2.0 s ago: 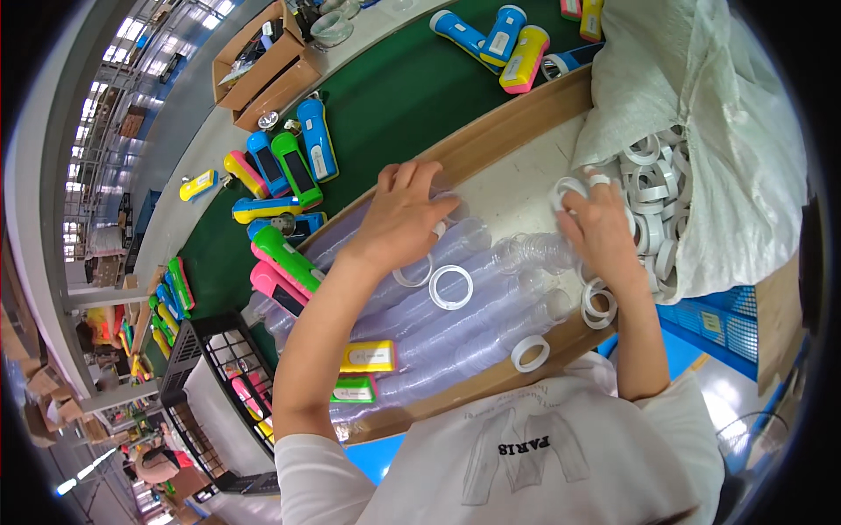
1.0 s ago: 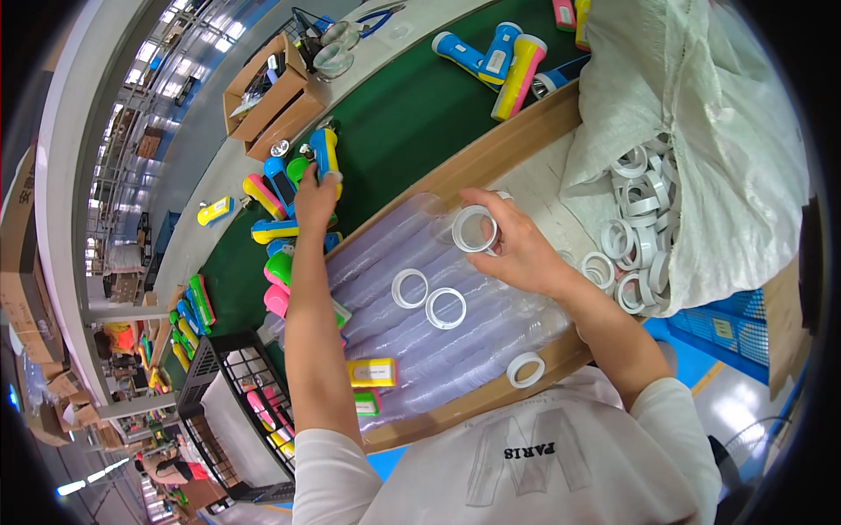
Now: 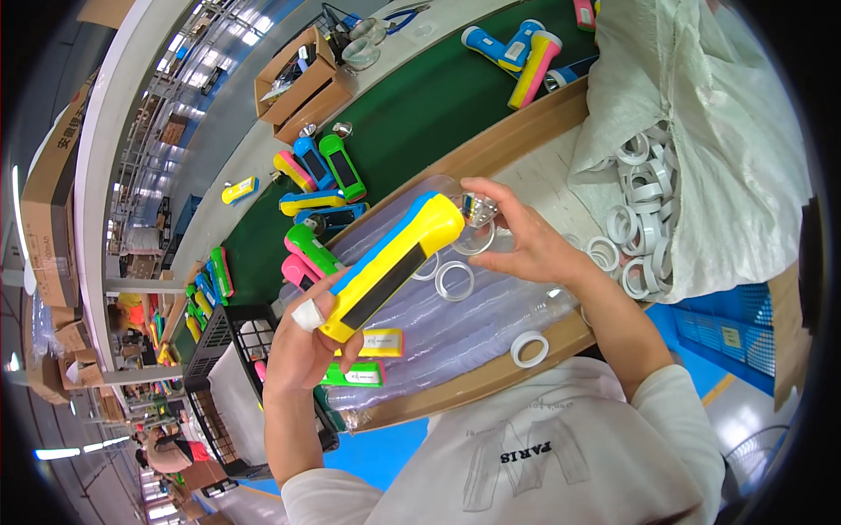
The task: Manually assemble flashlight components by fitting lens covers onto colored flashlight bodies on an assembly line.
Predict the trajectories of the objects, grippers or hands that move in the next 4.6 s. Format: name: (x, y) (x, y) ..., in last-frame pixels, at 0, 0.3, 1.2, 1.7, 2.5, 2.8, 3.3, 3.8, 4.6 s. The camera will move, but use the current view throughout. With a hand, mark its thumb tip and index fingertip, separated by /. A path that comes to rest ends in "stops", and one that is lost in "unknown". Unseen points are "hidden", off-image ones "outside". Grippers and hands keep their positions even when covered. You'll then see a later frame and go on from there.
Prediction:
blue and yellow flashlight: (390, 266) (376, 291) (429, 333) (466, 297) (495, 330) (491, 280) (491, 294) (512, 309) (525, 297)
white plastic ring: (473, 232) (472, 230) (510, 297) (519, 267) (546, 276) (529, 237) (514, 229) (541, 261) (544, 236)
left hand: (322, 295)/(357, 275) (285, 317)/(349, 307) (391, 379)/(397, 326) (432, 335)/(457, 313) (472, 368)/(467, 327) (467, 333)/(474, 296) (444, 310)/(489, 301) (518, 360)/(512, 323) (529, 362)/(523, 313)
right hand: (478, 263)/(461, 188) (479, 267)/(459, 191) (493, 336)/(464, 270) (499, 225)/(470, 237) (538, 291)/(512, 270) (507, 216)/(493, 238) (536, 220)/(500, 209) (547, 263)/(544, 251) (543, 230)/(531, 213)

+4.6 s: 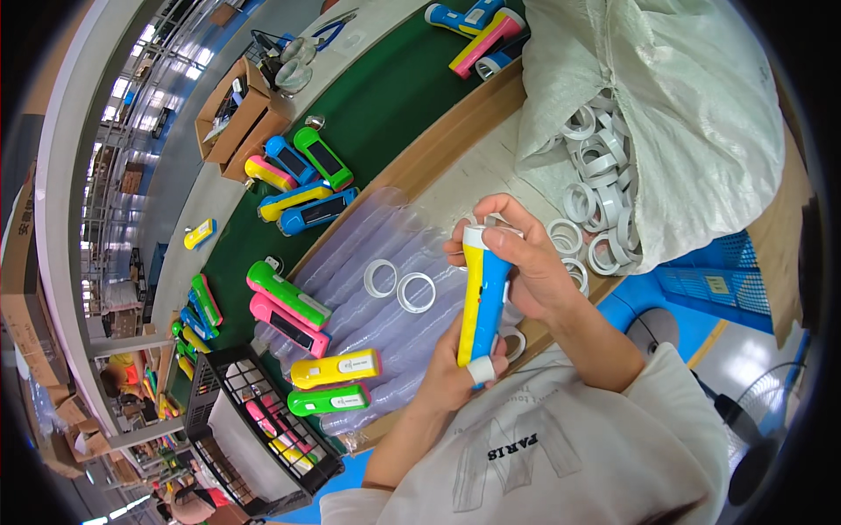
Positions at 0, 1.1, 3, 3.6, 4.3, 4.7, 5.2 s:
blue and yellow flashlight: (482, 302) (481, 285) (400, 145) (428, 73) stops
green and pink flashlight: (323, 157) (323, 157) (323, 157) (323, 157) (323, 157) (350, 105) (296, 150)
white plastic ring: (489, 238) (495, 222) (404, 98) (416, 43) stops
white plastic ring: hidden hidden hidden (540, 186) (451, 200) (451, 190) (451, 188)
clear plastic lens: hidden hidden hidden (386, 201) (449, 200) (451, 190) (451, 188)
left hand: (505, 360)/(490, 312) (465, 324)/(485, 299) (427, 181)/(389, 160) (371, 218)/(380, 198) (436, 202)/(432, 190) (387, 117)/(375, 107) (301, 178)/(282, 149)
right hand: (489, 230)/(475, 214) (516, 198)/(487, 204) (536, 235)/(550, 208) (530, 218)/(530, 197) (462, 218)/(445, 173) (461, 210)/(445, 163) (458, 213)/(450, 164)

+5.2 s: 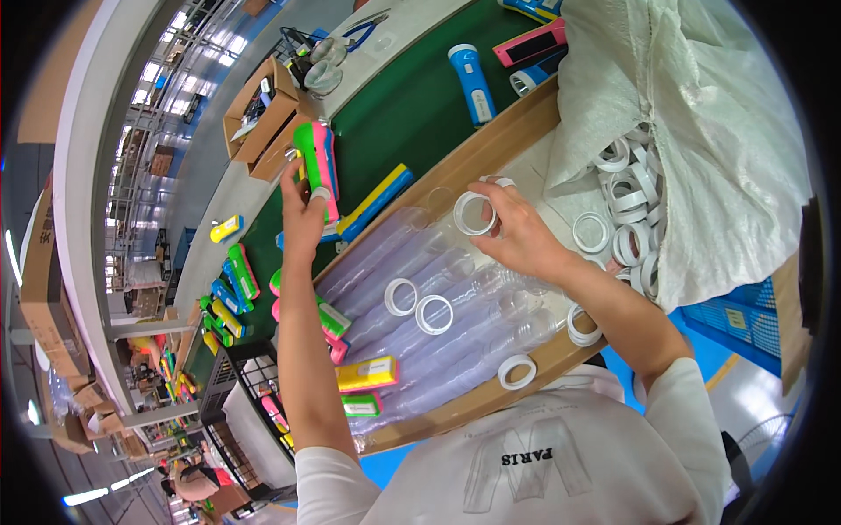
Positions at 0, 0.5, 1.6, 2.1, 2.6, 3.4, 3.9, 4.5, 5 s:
green and pink flashlight: (317, 168) (389, 296) (414, 397) (414, 392) (471, 329) (480, 385) (404, 148) (413, 90) (413, 90)
blue and yellow flashlight: (376, 202) (376, 202) (376, 202) (376, 202) (376, 202) (376, 202) (376, 202) (376, 202) (413, 153)
white plastic ring: (474, 213) (469, 238) (471, 338) (443, 319) (485, 270) (489, 362) (405, 89) (416, 48) (416, 48)
white plastic ring: hidden hidden hidden hidden hidden hidden hidden (497, 227) (470, 219)
clear plastic lens: (474, 213) (468, 220) hidden hidden hidden (528, 302) hidden hidden hidden
clear plastic lens: hidden hidden hidden hidden hidden hidden hidden (440, 217) (470, 219)
left hand: (323, 191)/(305, 161) (372, 322)/(377, 275) (432, 352)/(432, 325) (400, 338)/(448, 312) (484, 335)/(457, 275) (522, 379)/(501, 352) (428, 178)/(403, 153) (422, 225)/(423, 215) (415, 161)/(393, 146)
right hand: (480, 239)/(474, 188) (472, 253)/(462, 179) (466, 252)/(444, 263) (485, 266)/(449, 247) (490, 241)/(470, 222) (522, 331)/(526, 298) (567, 251)/(584, 231) (493, 249)/(492, 213) (471, 248)/(463, 190)

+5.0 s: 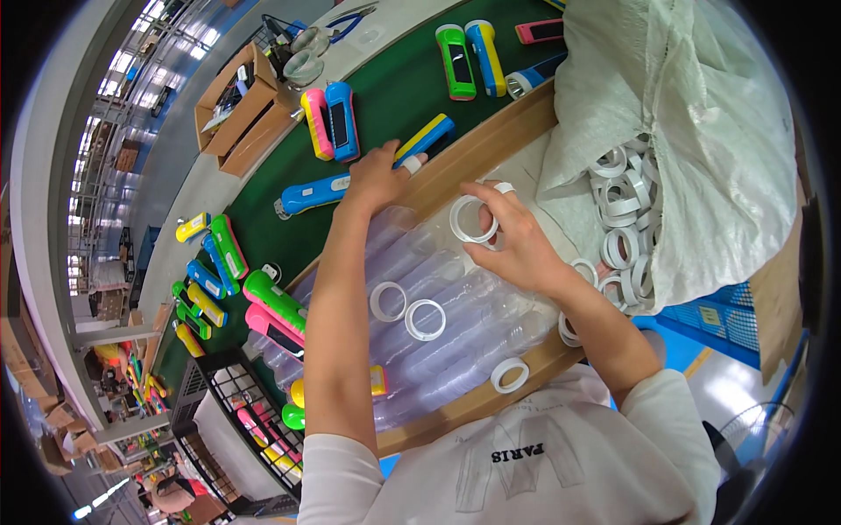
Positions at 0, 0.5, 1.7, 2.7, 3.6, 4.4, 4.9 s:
blue and yellow flashlight: (415, 147) (342, 153) (451, 376) (458, 321) (458, 343) (470, 298) (536, 110)
blue and pink flashlight: (342, 121) (342, 121) (342, 121) (342, 121) (342, 121) (342, 121) (391, 75)
yellow and pink flashlight: (317, 123) (317, 123) (317, 123) (317, 123) (317, 123) (317, 123) (360, 74)
white plastic ring: (473, 218) (468, 233) (528, 287) (495, 255) (496, 262) (497, 232) (545, 62)
left hand: (410, 156)/(387, 139) (311, 158)/(366, 141) (406, 379)/(380, 290) (441, 345)/(424, 302) (451, 368)/(447, 317) (436, 306)/(454, 287) (412, 98)/(372, 84)
right hand: (472, 247)/(468, 188) (469, 260)/(455, 202) (493, 286)/(478, 252) (487, 219)/(462, 241) (482, 243)/(465, 248) (519, 216)/(509, 207) (591, 173)/(595, 166)

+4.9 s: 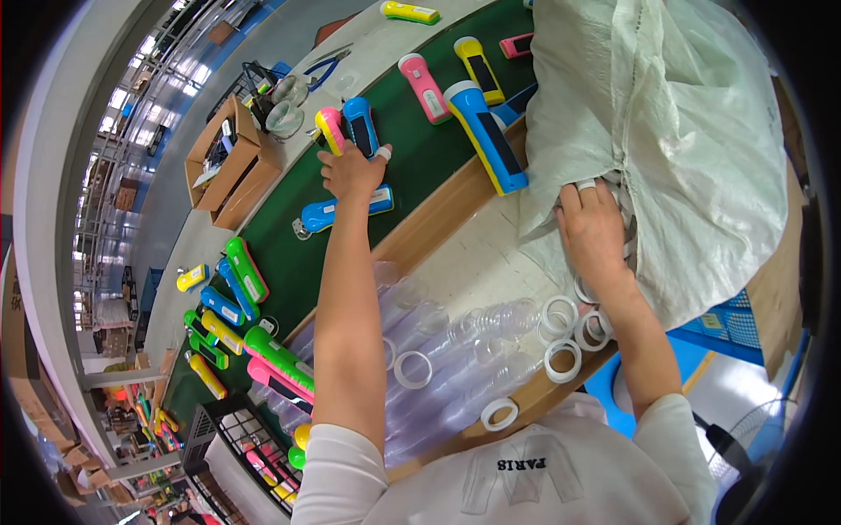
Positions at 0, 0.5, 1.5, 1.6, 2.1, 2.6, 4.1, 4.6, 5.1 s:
blue and pink flashlight: (361, 129) (275, 197) (319, 344) (319, 344) (330, 340) (356, 399) (415, 434) (427, 408) (448, 402)
yellow and pink flashlight: (331, 131) (253, 197) (294, 356) stops
white plastic ring: hidden (526, 239) (420, 288) (424, 290) (414, 311) (416, 312) (451, 391) (441, 344) (451, 343)
clear plastic lens: hidden hidden (421, 284) (425, 288) (415, 308) (417, 307) hidden hidden hidden
left hand: (386, 147)/(346, 136) (295, 234)/(277, 221) (399, 276)/(400, 275) (394, 292)/(383, 283) (377, 351)/(318, 336) (365, 432)/(338, 388) (413, 454)/(406, 428) (401, 414)/(420, 371) (461, 424)/(467, 394)
right hand: (565, 209)/(568, 202) (527, 275)/(538, 264) (430, 308)/(416, 256) (433, 311)/(418, 257) (431, 331)/(401, 285) (430, 333)/(402, 275) (436, 378)/(408, 358) (458, 330)/(415, 314) (448, 334)/(431, 315)

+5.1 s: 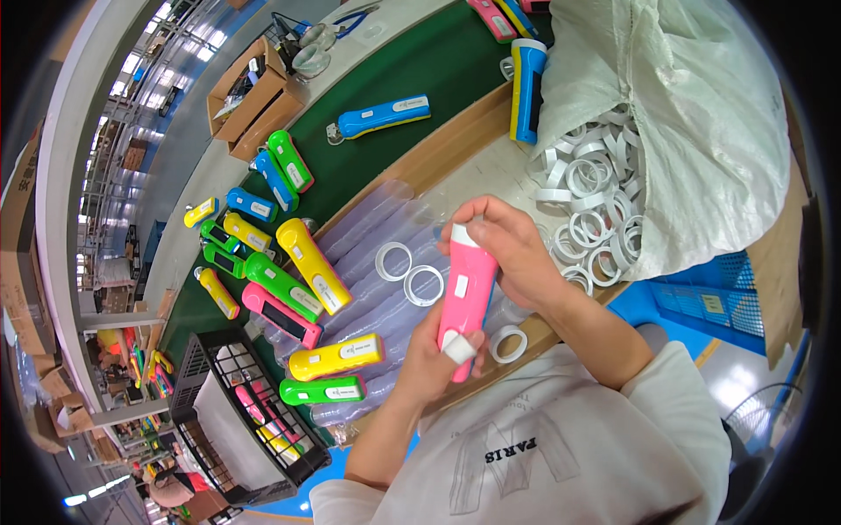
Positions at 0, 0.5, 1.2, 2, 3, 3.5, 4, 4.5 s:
blue and pink flashlight: (467, 301) (419, 94) (472, 94) stops
blue and yellow flashlight: (384, 115) (384, 115) (384, 115) (390, 106) (395, 285) (399, 280) (436, 306) (450, 277)
white plastic ring: (473, 238) (440, 66) (504, 69) stops
white plastic ring: hidden hidden (460, 202) (465, 170) (454, 207) (474, 241) (492, 258) (491, 235)
left hand: (477, 331)/(482, 308) (391, 144)/(399, 96) (424, 217)/(429, 186) (395, 93)/(385, 96) (373, 341)/(375, 266) (366, 332)/(385, 266) (418, 370)/(446, 321) (431, 324)/(455, 275)
right hand: (472, 223)/(454, 214) (540, 208)/(551, 187) (456, 238)/(472, 204) (462, 204)/(462, 139) (459, 244)/(443, 171) (462, 287)/(444, 217) (479, 284)/(442, 274) (464, 201)/(452, 241)

